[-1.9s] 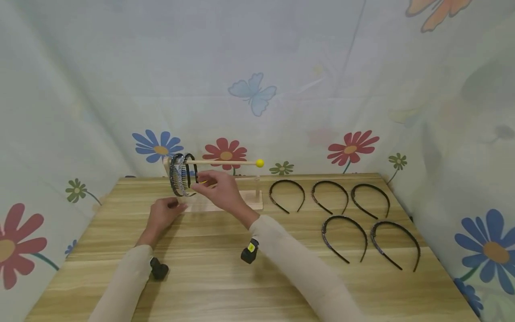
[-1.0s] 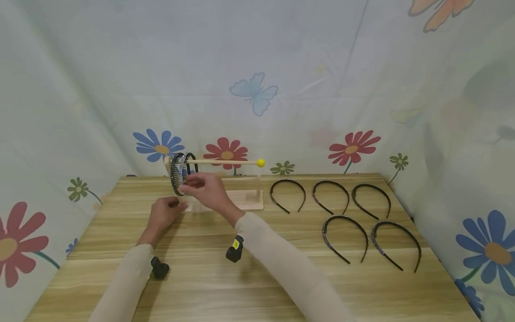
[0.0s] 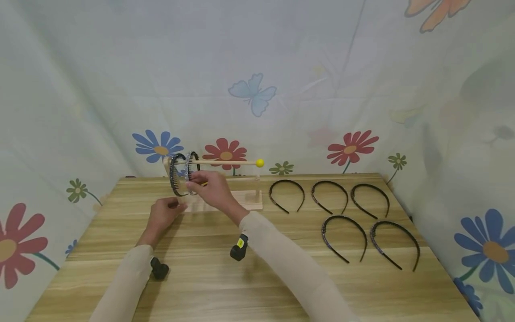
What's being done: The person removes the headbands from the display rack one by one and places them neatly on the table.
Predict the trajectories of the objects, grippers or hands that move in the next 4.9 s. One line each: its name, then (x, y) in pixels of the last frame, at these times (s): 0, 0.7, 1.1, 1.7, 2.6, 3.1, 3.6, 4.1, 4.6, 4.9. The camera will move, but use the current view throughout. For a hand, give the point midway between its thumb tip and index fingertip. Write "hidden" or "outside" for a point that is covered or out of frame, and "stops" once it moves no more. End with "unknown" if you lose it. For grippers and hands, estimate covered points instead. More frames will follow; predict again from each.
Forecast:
black headband with pale rhinestones: (193, 169) (207, 166) (213, 164) (219, 160) (230, 155) (242, 154) (252, 152) (264, 151) (277, 154) (285, 159)
right hand: (184, 181) (200, 179) (206, 179) (212, 175) (223, 169) (234, 165) (244, 163) (255, 162) (267, 165) (272, 171)

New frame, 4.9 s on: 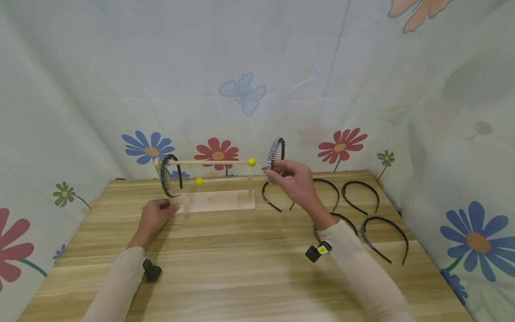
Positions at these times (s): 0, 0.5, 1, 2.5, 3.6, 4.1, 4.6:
black headband with pale rhinestones: (276, 157) (285, 171) (284, 189) (286, 221) (285, 230) stops
right hand: (264, 169) (270, 178) (267, 189) (265, 213) (263, 220) (264, 220) (263, 211)

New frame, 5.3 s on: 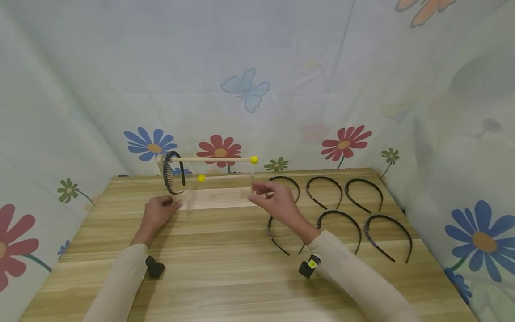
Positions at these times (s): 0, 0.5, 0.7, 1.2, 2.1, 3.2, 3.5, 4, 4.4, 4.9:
black toothed headband: (173, 172) (173, 172) (173, 172) (173, 172) (173, 172) (173, 172) (174, 168) (179, 161) (185, 159) (194, 155)
right hand: (245, 190) (222, 177) (211, 176) (188, 176) (167, 183) (166, 183) (169, 179) (174, 175) (178, 169) (187, 166)

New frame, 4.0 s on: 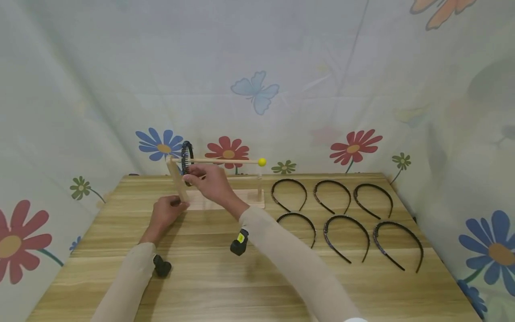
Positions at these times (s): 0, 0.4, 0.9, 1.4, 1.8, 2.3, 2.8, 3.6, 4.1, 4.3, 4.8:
black toothed headband: (188, 162) (194, 160) (202, 156) (216, 153) (229, 150) (246, 150) (263, 151) (270, 167) (261, 180) (258, 187) (255, 201)
right hand: (182, 175) (187, 170) (196, 167) (210, 163) (223, 160) (240, 158) (254, 159) (255, 170) (246, 180) (241, 186) (236, 198)

